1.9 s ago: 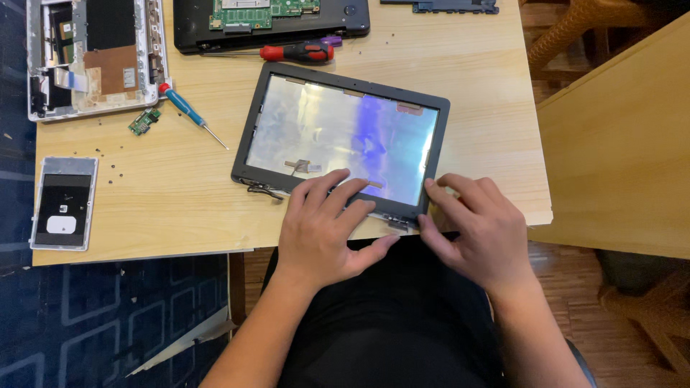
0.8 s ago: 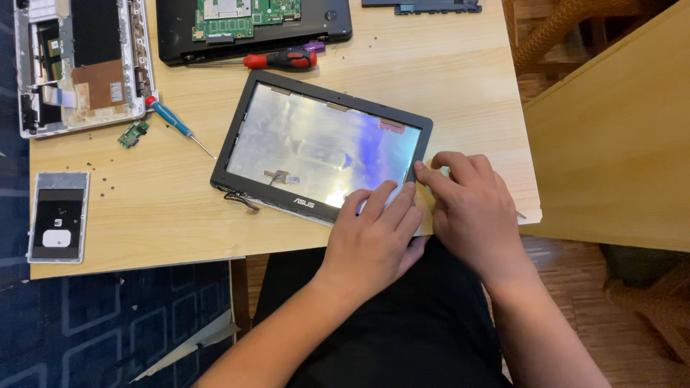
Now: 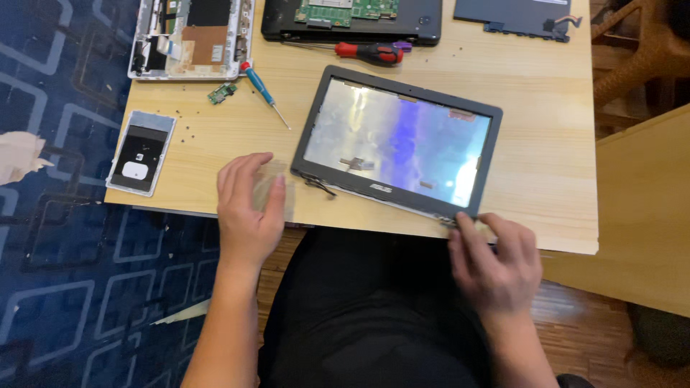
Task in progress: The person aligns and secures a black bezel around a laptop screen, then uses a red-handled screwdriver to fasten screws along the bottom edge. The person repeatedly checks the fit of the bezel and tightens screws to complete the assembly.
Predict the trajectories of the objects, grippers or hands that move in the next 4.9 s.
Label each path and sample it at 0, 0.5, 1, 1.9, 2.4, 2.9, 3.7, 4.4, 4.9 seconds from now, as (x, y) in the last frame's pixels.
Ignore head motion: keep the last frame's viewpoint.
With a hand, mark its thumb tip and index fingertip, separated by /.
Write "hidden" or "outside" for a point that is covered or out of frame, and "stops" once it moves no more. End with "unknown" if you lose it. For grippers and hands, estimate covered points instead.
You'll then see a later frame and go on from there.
laptop lid with black ASUS bezel: (396, 145) (417, 143) (418, 147) stops
teal precision screwdriver with red cap: hidden hidden hidden hidden hidden (460, 266) (461, 324) (464, 240) (462, 240)
left hand: (278, 178)/(269, 156) (363, 233)/(349, 206) (355, 226)/(355, 226) (370, 227)/(365, 218) (399, 223)/(392, 203) (400, 230)/(407, 197) (398, 231)/(401, 204) stops
right hand: (455, 231)/(456, 217) (401, 242)/(405, 221) (396, 231)/(393, 210) (404, 231)/(411, 214) (447, 235)/(448, 221) (440, 255)/(440, 223) (450, 338)/(446, 315) (443, 225)/(457, 232) (443, 224)/(458, 232)

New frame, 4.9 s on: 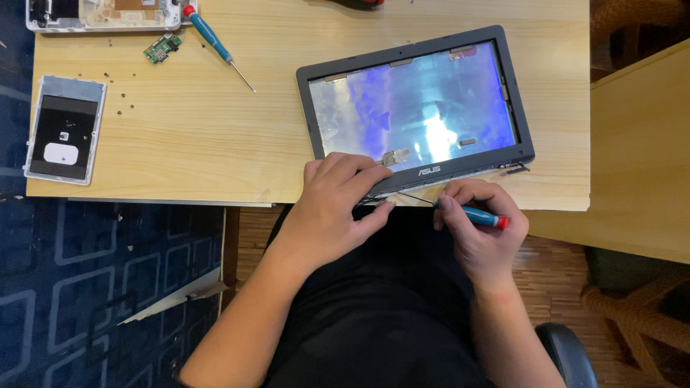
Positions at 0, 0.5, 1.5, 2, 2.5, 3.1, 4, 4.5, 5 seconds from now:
laptop lid with black ASUS bezel: (413, 112) (414, 113) (415, 110) (417, 114) (415, 121) (415, 120) (414, 121) (417, 121) (421, 131)
teal precision screwdriver with red cap: (459, 211) (442, 233) (426, 229) (385, 242) (407, 250) (400, 247) (467, 252) (444, 236) (545, 248)
left hand: (391, 204)/(390, 175) (391, 201)/(390, 175) (362, 210)/(353, 184) (347, 202)/(340, 189) (337, 202)/(340, 200) (347, 205)/(342, 195) (386, 195)/(393, 191) (426, 202)/(423, 192) (417, 203)/(411, 199)
right hand: (438, 195)/(454, 203) (413, 218)/(427, 229) (425, 224)/(413, 179) (379, 224)/(370, 208) (380, 229)/(389, 203) (382, 226)/(378, 187) (439, 230)/(463, 185) (433, 218)/(447, 179) (528, 208)/(543, 194)

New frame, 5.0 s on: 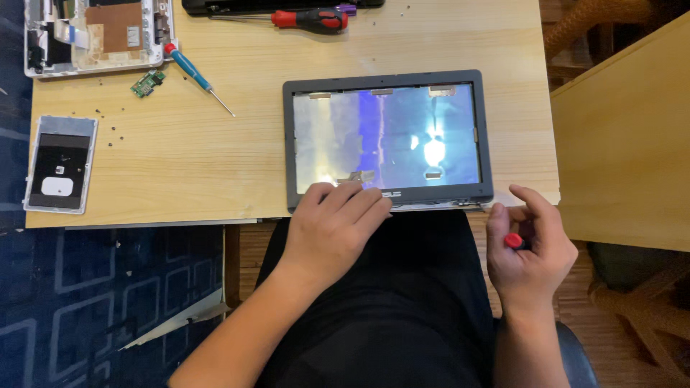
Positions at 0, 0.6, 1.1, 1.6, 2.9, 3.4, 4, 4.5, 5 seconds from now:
laptop lid with black ASUS bezel: (386, 139) (377, 141) (379, 139) (367, 140) (343, 149) (344, 152) (338, 157) (344, 157) (333, 150)
teal precision screwdriver with red cap: (517, 241) (459, 254) (460, 249) (460, 244) (438, 242) (434, 244) (392, 260) (407, 260) (421, 261)
left hand: (388, 207)/(383, 203) (413, 207)/(406, 211) (415, 205)/(409, 210) (340, 251)/(345, 256) (335, 246)/(329, 237) (328, 245)/(334, 238) (349, 251)/(345, 249) (350, 252)/(343, 251) (342, 254)/(341, 257)
right hand: (498, 204)/(510, 189) (443, 232)/(437, 219) (451, 238)/(437, 225) (434, 222)/(419, 238) (402, 230)/(403, 239) (392, 237)/(403, 242) (363, 259)/(367, 265) (383, 239)/(376, 252) (395, 243)/(391, 249)

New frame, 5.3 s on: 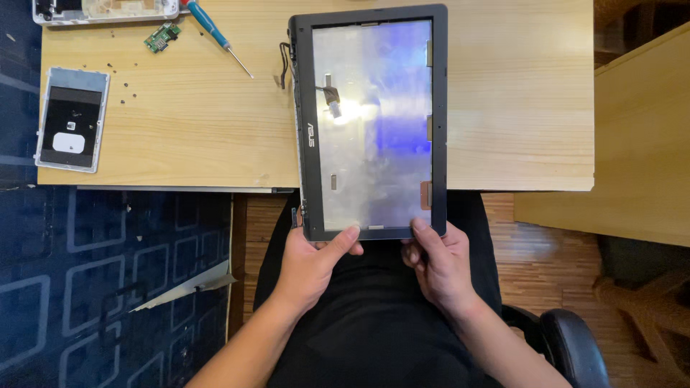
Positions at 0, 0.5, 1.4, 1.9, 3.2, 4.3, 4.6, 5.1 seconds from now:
laptop lid with black ASUS bezel: (370, 127) (387, 126) (372, 152) (377, 144) (382, 130) (373, 137) (386, 142) (379, 142)
left hand: (356, 229)/(352, 225) (348, 230)/(348, 239) (331, 226)/(331, 262) (333, 215)/(323, 253) (354, 219)/(371, 248) (382, 231)/(377, 264) (369, 235)/(370, 256) (372, 239)/(372, 266)
right hand: (417, 218)/(404, 236) (421, 225)/(410, 250) (423, 234)/(425, 267) (422, 223)/(419, 260) (429, 209)/(416, 239) (403, 238)/(405, 259) (425, 228)/(412, 240) (423, 224)/(414, 242)

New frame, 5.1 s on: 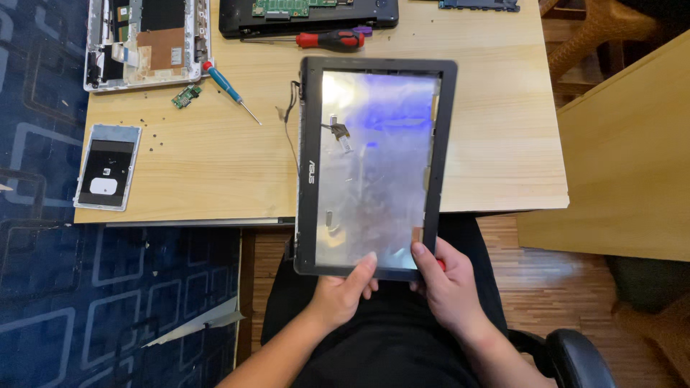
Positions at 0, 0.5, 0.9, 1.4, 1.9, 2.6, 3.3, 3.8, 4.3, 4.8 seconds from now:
laptop lid with black ASUS bezel: (373, 172) (372, 176) (382, 179) (383, 178) (371, 176) (353, 185) (367, 188) (363, 179) (387, 178) (380, 174)
left hand: (371, 260)/(372, 287) (382, 259)/(384, 245) (365, 270)/(363, 299) (304, 230)/(323, 264) (327, 223)/(329, 247) (389, 242)/(397, 260) (388, 270)/(390, 269) (393, 298)/(387, 315) (384, 257)/(389, 274) (388, 263)/(385, 291)
right hand: (416, 244)/(410, 262) (405, 248)/(401, 269) (433, 224)/(418, 245) (431, 221)/(420, 246) (446, 218)/(439, 230) (440, 226)/(432, 244) (445, 233)/(436, 247) (429, 279)/(445, 238) (407, 248)/(410, 257) (398, 261)/(399, 276)

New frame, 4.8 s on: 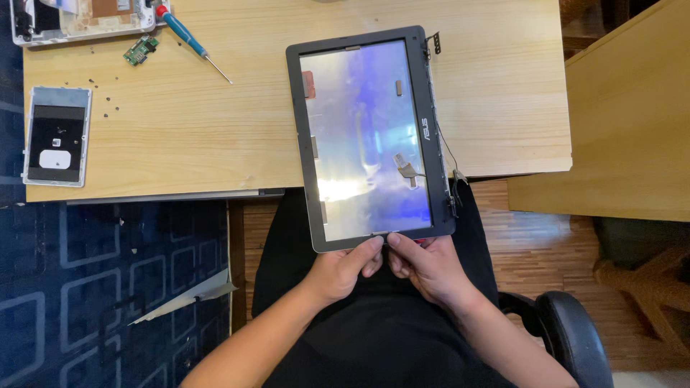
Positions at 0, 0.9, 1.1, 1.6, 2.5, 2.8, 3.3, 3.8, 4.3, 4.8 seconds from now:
laptop lid with black ASUS bezel: (369, 140) (343, 142) (335, 149) (347, 154) (363, 149) (357, 149) (348, 148) (352, 144) (358, 140) (350, 138)
teal precision screwdriver with red cap: hidden hidden (435, 240) (431, 232) (423, 219) hidden hidden hidden hidden (389, 248)
left hand: (378, 237)/(376, 265) (402, 237)/(393, 209) (383, 233)/(373, 203) (365, 245)/(361, 220) (376, 249)/(380, 224) (370, 209)/(386, 225) (388, 210)/(393, 221) (353, 201)/(378, 216) (362, 255)/(356, 241) (328, 220)/(320, 209)
right hand: (389, 234)/(391, 249) (409, 232)/(400, 253) (442, 226)/(411, 240) (392, 192)/(389, 214) (429, 185)/(408, 206) (415, 193)/(398, 228) (409, 197)/(402, 216) (406, 198)/(403, 212) (403, 207)/(393, 212) (356, 249)/(358, 244)

